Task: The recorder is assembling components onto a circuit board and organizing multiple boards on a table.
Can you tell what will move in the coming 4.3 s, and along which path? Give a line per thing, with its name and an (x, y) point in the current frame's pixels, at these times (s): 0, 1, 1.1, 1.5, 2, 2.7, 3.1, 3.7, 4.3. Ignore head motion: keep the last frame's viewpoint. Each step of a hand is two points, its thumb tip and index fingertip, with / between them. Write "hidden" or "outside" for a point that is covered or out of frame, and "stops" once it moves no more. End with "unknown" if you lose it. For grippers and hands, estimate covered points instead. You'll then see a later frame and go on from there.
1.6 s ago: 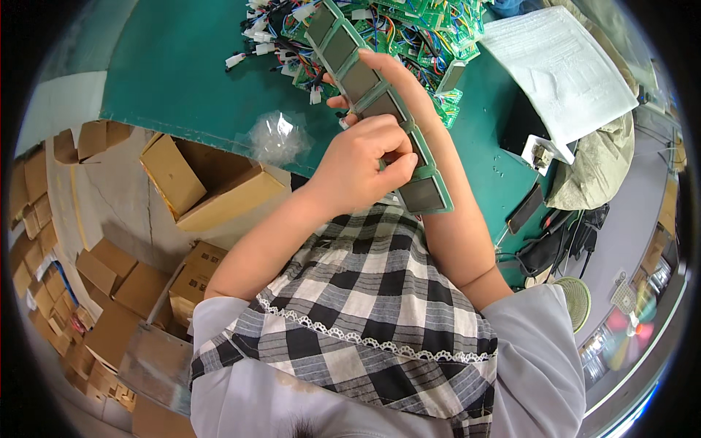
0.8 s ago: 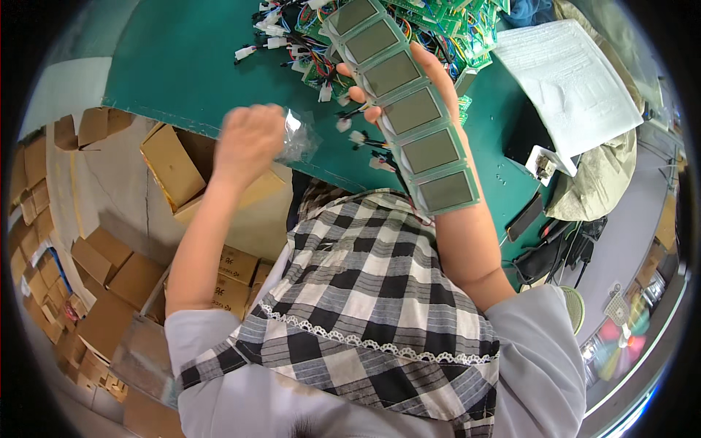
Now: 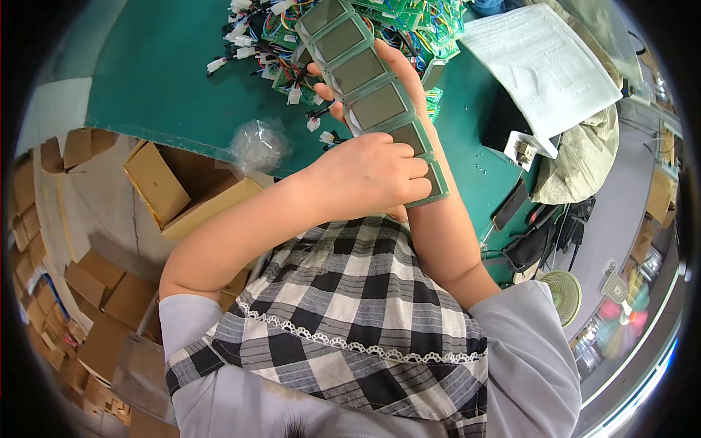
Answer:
strip of green circuit boards with LCD screens: (375, 99) (370, 100) (372, 101) (370, 99) (387, 129) (313, 186) (298, 151) (287, 27) (259, 12)
left hand: (399, 215)/(405, 192) (393, 211)/(398, 188) (390, 210)/(399, 188) (384, 201)/(388, 188) (268, 167)/(264, 149) (305, 176)/(332, 153) (296, 116)/(312, 126) (238, 35)/(255, 24) outside
right hand: (384, 42)/(331, 44) (378, 46)/(326, 47) (379, 46)/(326, 47) (377, 45)/(326, 47) (400, 104)/(358, 92) (350, 242)/(334, 192) (352, 52)/outside outside unknown

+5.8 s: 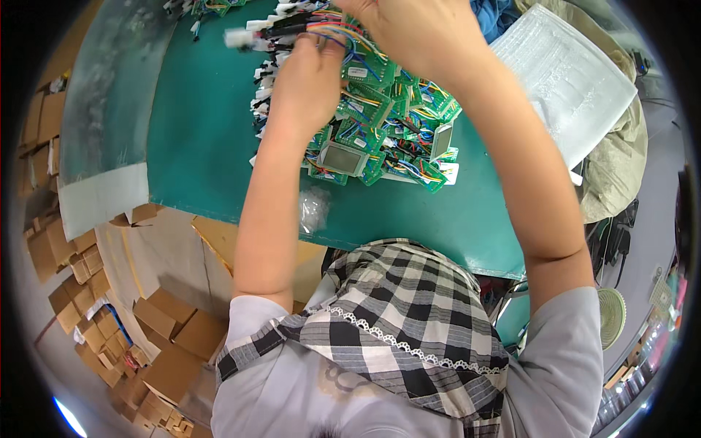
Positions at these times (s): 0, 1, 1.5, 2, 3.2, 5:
wad of clear plastic film: (312, 209) (361, 197) (567, 272) (445, 410) hidden hidden
black waist bag: (579, 269) (579, 269) (579, 269) (579, 269) (579, 269) (542, 296)
left hand: (337, 42)/(337, 50) (316, 184)/(313, 163) (385, 184)/(385, 176) (368, 196)/(370, 187) (227, 238)/(227, 239) (222, 384)/(225, 384)
right hand: (341, 14)/outside (355, 221)/(367, 173) (541, 251)/(551, 244) (452, 402)/(456, 400) (490, 277)/(499, 272) (551, 328)/(557, 319)

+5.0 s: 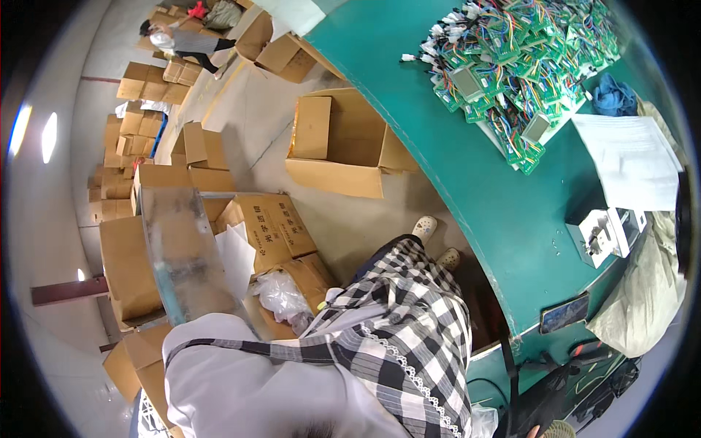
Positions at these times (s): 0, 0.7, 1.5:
black waist bag: (542, 403) (532, 362) (489, 314)
left hand: (219, 352)/(220, 352) (337, 354)/(335, 356) (366, 242)/(363, 241)
right hand: (535, 427)/(540, 422) (533, 399)/(536, 393) (506, 362)/(513, 362)

